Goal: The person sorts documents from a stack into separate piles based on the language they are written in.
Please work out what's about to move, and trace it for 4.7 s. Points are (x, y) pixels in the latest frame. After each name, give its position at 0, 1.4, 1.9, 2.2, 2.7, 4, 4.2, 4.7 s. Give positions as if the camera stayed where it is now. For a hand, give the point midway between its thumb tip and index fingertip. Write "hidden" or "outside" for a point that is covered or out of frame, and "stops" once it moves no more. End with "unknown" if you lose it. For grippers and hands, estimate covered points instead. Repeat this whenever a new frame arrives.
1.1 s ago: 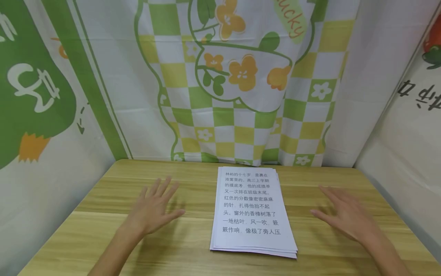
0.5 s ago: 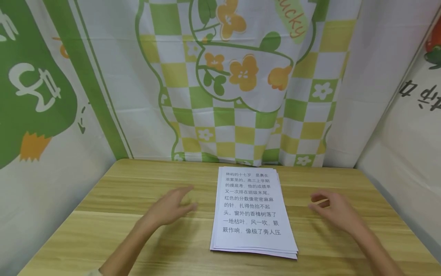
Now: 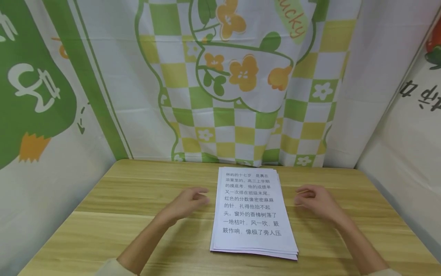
white sheet with Chinese text: (252, 205) (252, 205) (251, 204) (251, 204) (252, 204) (247, 202) (243, 200) (230, 196)
left hand: (204, 195) (212, 190) (213, 190) (213, 189) (212, 185) (212, 184) (207, 182) (195, 181)
right hand: (288, 194) (278, 195) (277, 195) (277, 194) (276, 190) (269, 187) (266, 186) (256, 183)

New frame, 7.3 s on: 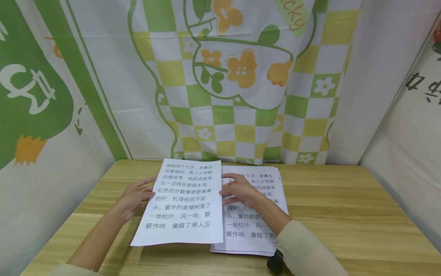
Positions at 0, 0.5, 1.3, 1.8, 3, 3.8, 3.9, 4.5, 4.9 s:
white sheet with Chinese text: (186, 197) (180, 200) (177, 202) stops
left hand: (152, 185) (147, 187) (145, 187) (143, 186) (146, 186) (192, 189) (195, 190) (204, 193) (208, 194)
right hand: (215, 183) (209, 186) (206, 188) (206, 187) (227, 188) (261, 186) (264, 187) (278, 188) (279, 189)

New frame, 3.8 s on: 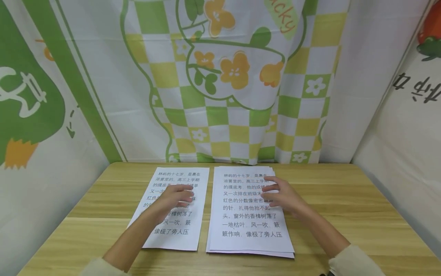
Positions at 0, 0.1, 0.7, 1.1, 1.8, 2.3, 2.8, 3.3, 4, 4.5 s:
left hand: (188, 190) (191, 191) (199, 194) (204, 195) (206, 195) stops
right hand: (255, 186) (259, 186) (272, 188) (274, 188) (272, 188) (271, 189) (269, 190) (269, 190) (276, 187) (273, 188)

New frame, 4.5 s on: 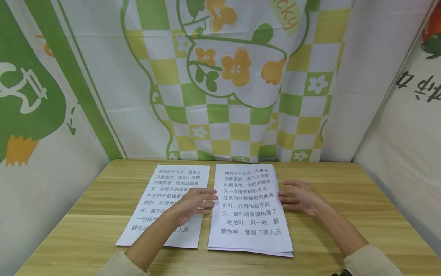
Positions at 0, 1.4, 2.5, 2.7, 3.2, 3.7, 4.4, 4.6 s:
white sheet with Chinese text: (247, 202) (247, 199) (248, 203) (247, 203) (239, 198) (229, 197) (213, 196) (209, 196)
left hand: (209, 194) (208, 188) (209, 188) (209, 188) (201, 184) (191, 183) (176, 184) (172, 184)
right hand: (274, 186) (271, 187) (272, 185) (272, 185) (264, 179) (254, 177) (239, 176) (235, 176)

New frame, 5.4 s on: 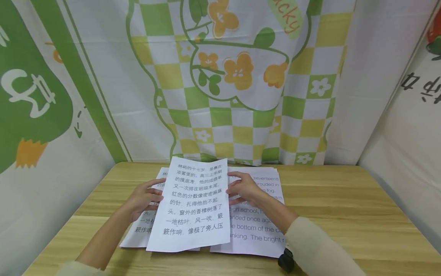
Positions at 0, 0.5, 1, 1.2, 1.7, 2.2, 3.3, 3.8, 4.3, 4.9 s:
white sheet with Chinese text: (195, 201) (182, 203) (176, 202) stops
left hand: (159, 188) (149, 188) (143, 189) (141, 189) (142, 192) (142, 193) (160, 193) (176, 197) (190, 198) (203, 200)
right hand: (221, 181) (210, 185) (206, 189) (205, 191) (203, 195) (204, 195) (212, 195) (235, 196) (257, 196) (277, 194)

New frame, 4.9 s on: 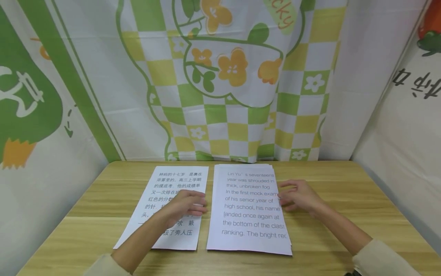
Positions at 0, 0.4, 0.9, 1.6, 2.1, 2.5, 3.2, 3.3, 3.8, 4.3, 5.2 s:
left hand: (199, 198) (201, 197) (202, 197) (203, 196) (203, 196) (203, 196) (205, 194) stops

